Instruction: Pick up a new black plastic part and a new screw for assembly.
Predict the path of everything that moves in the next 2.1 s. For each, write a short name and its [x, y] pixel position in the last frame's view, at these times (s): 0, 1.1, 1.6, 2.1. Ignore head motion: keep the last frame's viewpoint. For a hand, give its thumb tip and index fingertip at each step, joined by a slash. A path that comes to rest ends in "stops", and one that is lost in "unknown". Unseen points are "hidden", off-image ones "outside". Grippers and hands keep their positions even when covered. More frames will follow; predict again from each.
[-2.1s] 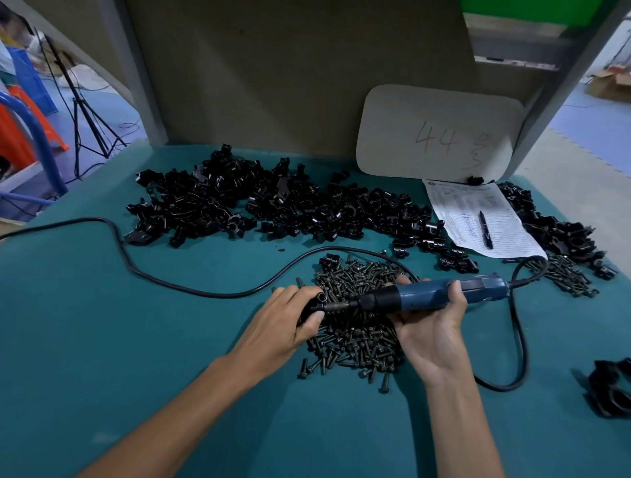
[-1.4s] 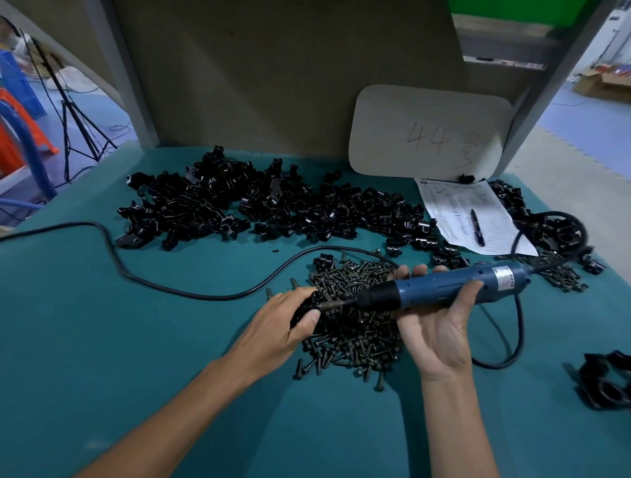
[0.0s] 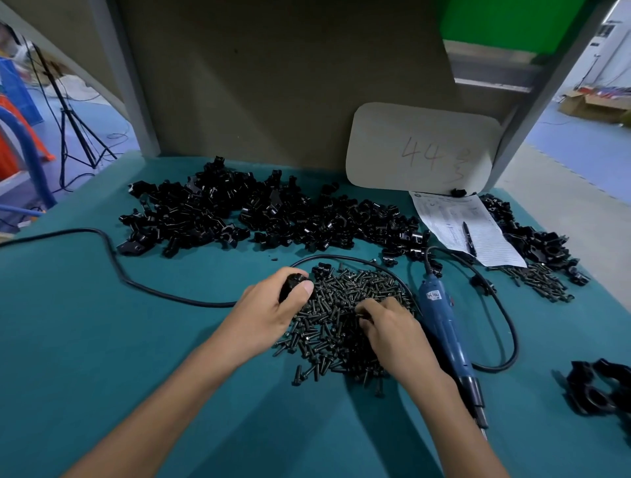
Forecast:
black plastic clamp: [293, 286] [314, 298] [321, 302] [305, 303]
dark metal screw: [359, 313] [331, 292] [332, 294] hidden
left hand: [309, 281]/[312, 279] [329, 300]/[322, 294] [333, 308]/[324, 295] [317, 306]/[305, 303]
right hand: [362, 314]/[359, 306] [339, 289]/[328, 280] [335, 284]/[353, 317] [336, 272]/[343, 291]

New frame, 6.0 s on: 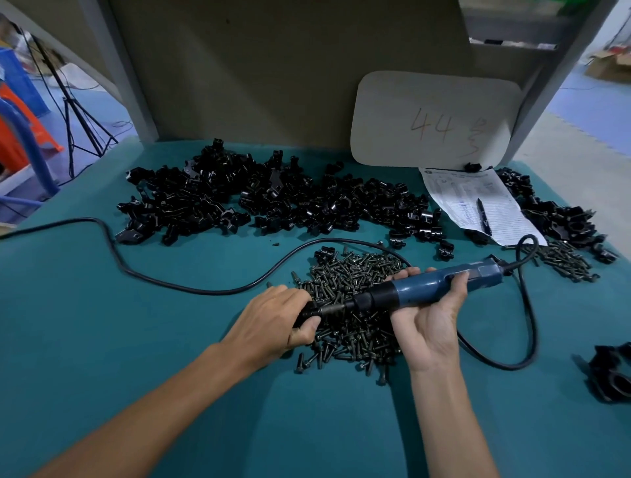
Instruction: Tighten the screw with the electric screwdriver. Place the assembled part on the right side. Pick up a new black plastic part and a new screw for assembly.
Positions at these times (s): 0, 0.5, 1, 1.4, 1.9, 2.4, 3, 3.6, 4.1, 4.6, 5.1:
blue electric screwdriver: hidden [451, 307] [448, 326] stops
black plastic clamp: [308, 313] [295, 283] [444, 327] outside [625, 363] [613, 377] hidden hidden hidden hidden hidden
black plastic clamp half: hidden hidden hidden hidden hidden hidden [239, 229] [264, 245] [293, 279] [319, 300] [319, 292]
black plastic clamp half: hidden hidden hidden hidden hidden hidden [389, 228] [353, 273] [354, 286] [339, 298] [337, 288]
left hand: [313, 316]/[298, 318] [303, 279]/[294, 295] [441, 312]/[428, 322] [401, 287]/[399, 290] [275, 250]/[274, 245] [242, 239]/[234, 217] [241, 228]/[238, 210] [277, 254]/[281, 242] [293, 263]/[308, 265] [342, 302]/[344, 272] [345, 297]/[348, 269]

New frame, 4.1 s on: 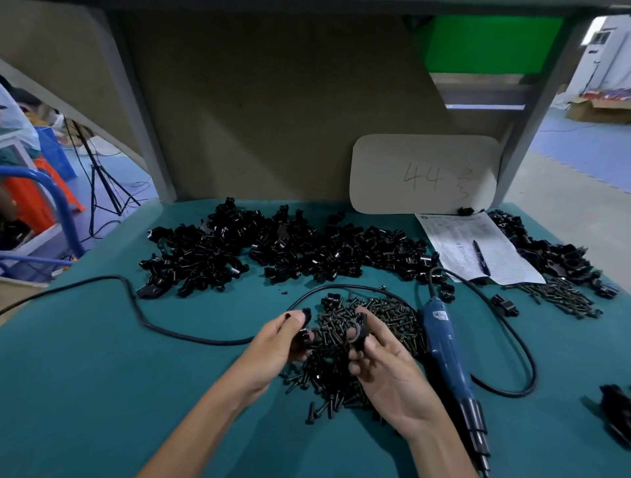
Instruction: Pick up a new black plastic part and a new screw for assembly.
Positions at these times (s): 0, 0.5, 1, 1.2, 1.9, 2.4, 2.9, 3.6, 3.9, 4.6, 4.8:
black plastic clamp half: [302, 327] [326, 346] [326, 338] [331, 342] [345, 335] [344, 334] [347, 334] [345, 334] [323, 326] [314, 329] [313, 329]
black plastic clamp half: [359, 331] [346, 344] [343, 334] [347, 335] [354, 334] [353, 333] [354, 331] [351, 332] [327, 324] [318, 327] [316, 327]
left hand: [301, 312]/[315, 313] [349, 348]/[349, 318] [351, 342]/[352, 315] [350, 346]/[349, 309] [354, 343]/[354, 305] [357, 344]/[356, 305] [361, 340]/[362, 321] [357, 341]/[358, 324] [333, 332]/[330, 314] [320, 333]/[317, 313] [320, 332]/[316, 312]
right hand: [359, 340]/[354, 311] [352, 340]/[340, 322] [352, 339]/[346, 327] [354, 332]/[348, 323] [357, 336]/[352, 332] [355, 334]/[352, 337] [358, 330]/[354, 334] [356, 332]/[353, 337] [356, 333]/[351, 321] [347, 316]/[343, 317] [343, 314]/[334, 318]

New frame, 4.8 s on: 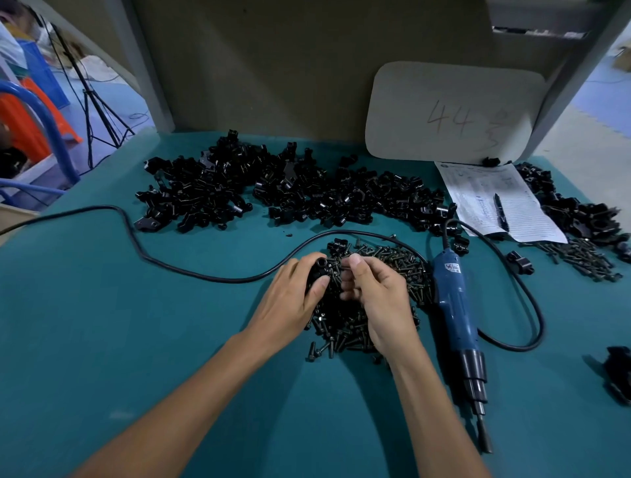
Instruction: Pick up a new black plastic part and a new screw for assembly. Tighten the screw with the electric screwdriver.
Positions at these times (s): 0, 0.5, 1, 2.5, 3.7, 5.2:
blue electric screwdriver: [460, 320] [460, 320] [460, 320] [459, 313] [435, 258] [435, 266]
black plastic clamp half: [318, 272] [325, 279] [326, 281] [320, 276] [324, 284] [326, 289]
black plastic clamp half: [321, 270] [330, 276] [330, 278] [324, 274] [328, 281] [331, 286]
dark metal screw: [345, 263] [338, 276] hidden hidden hidden hidden
left hand: [325, 276]/[323, 256] [331, 284]/[330, 264] [330, 286]/[330, 265] [329, 280]/[327, 259] [333, 286]/[330, 268] [334, 292]/[330, 275]
right hand: [352, 259]/[342, 262] [341, 271]/[336, 265] [341, 267]/[341, 293] [436, 315]/[467, 290] [443, 248]/[439, 243] [442, 252]/[435, 254]

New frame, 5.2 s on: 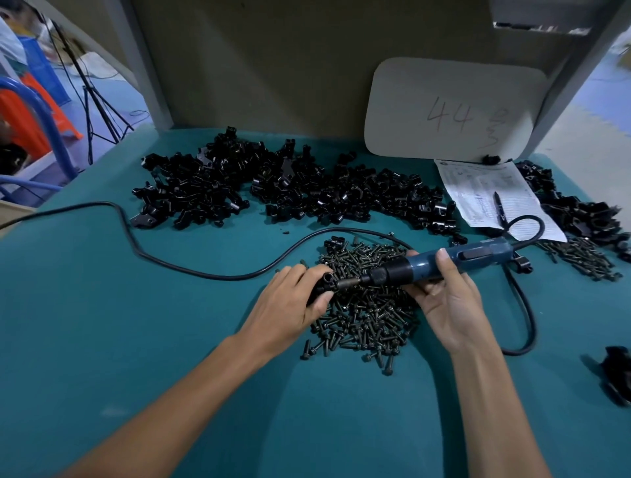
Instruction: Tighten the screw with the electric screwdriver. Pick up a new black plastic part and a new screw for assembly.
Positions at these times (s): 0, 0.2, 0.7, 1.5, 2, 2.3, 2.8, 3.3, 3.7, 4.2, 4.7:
blue electric screwdriver: [431, 264] [430, 265] [428, 267] [428, 267] [428, 266] [467, 263] [471, 290] [479, 313] stops
black plastic clamp half: [321, 287] [322, 287] [322, 288] [325, 284] [324, 283] [305, 269] [290, 252] [301, 271] [312, 282] [313, 284] [319, 287]
black plastic clamp half: [326, 284] [327, 284] [327, 285] [329, 282] [328, 281] [309, 265] [293, 249] [304, 269] [316, 280] [316, 281] [322, 285]
dark metal screw: hidden hidden hidden hidden hidden hidden hidden [369, 266] [371, 277] [332, 274] [334, 282]
left hand: [329, 290]/[325, 273] [329, 289]/[325, 273] [329, 290]/[326, 271] [334, 290]/[330, 269] [330, 289]/[328, 269] [315, 270]/[315, 265] [308, 247]/[311, 260] [314, 266]/[305, 285] [326, 285]/[320, 269] [324, 284]/[320, 259] [329, 292]/[324, 264]
right hand: [439, 250]/[431, 252] [470, 245]/[429, 249] [460, 248]/[428, 252] [459, 249]/[427, 251] [465, 248]/[426, 250] [518, 247]/[472, 247] [451, 283]/[481, 258] [377, 267]/[372, 263] [383, 263]/[387, 278] [336, 277]/[336, 267] [341, 283]/[332, 270]

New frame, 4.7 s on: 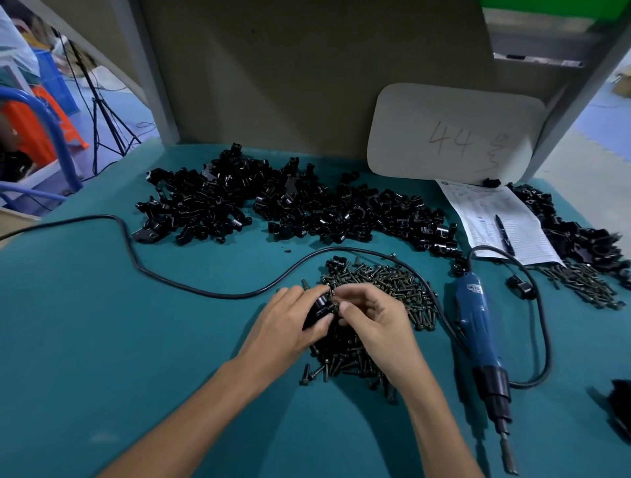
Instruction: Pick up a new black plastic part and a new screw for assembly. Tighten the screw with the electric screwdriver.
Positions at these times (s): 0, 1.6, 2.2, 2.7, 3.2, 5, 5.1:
blue electric screwdriver: [483, 340] [485, 333] [456, 310] [430, 290] [433, 289] [424, 293] [422, 295]
black plastic clamp half: [320, 309] [320, 311] [324, 322] stops
black plastic clamp half: [323, 306] [323, 309] [327, 320] stops
left hand: [331, 315]/[326, 285] [336, 313]/[326, 296] [335, 325]/[324, 314] [336, 325]/[323, 323] [335, 329]/[319, 329] stops
right hand: [343, 305]/[335, 292] [457, 338]/[496, 314] unknown

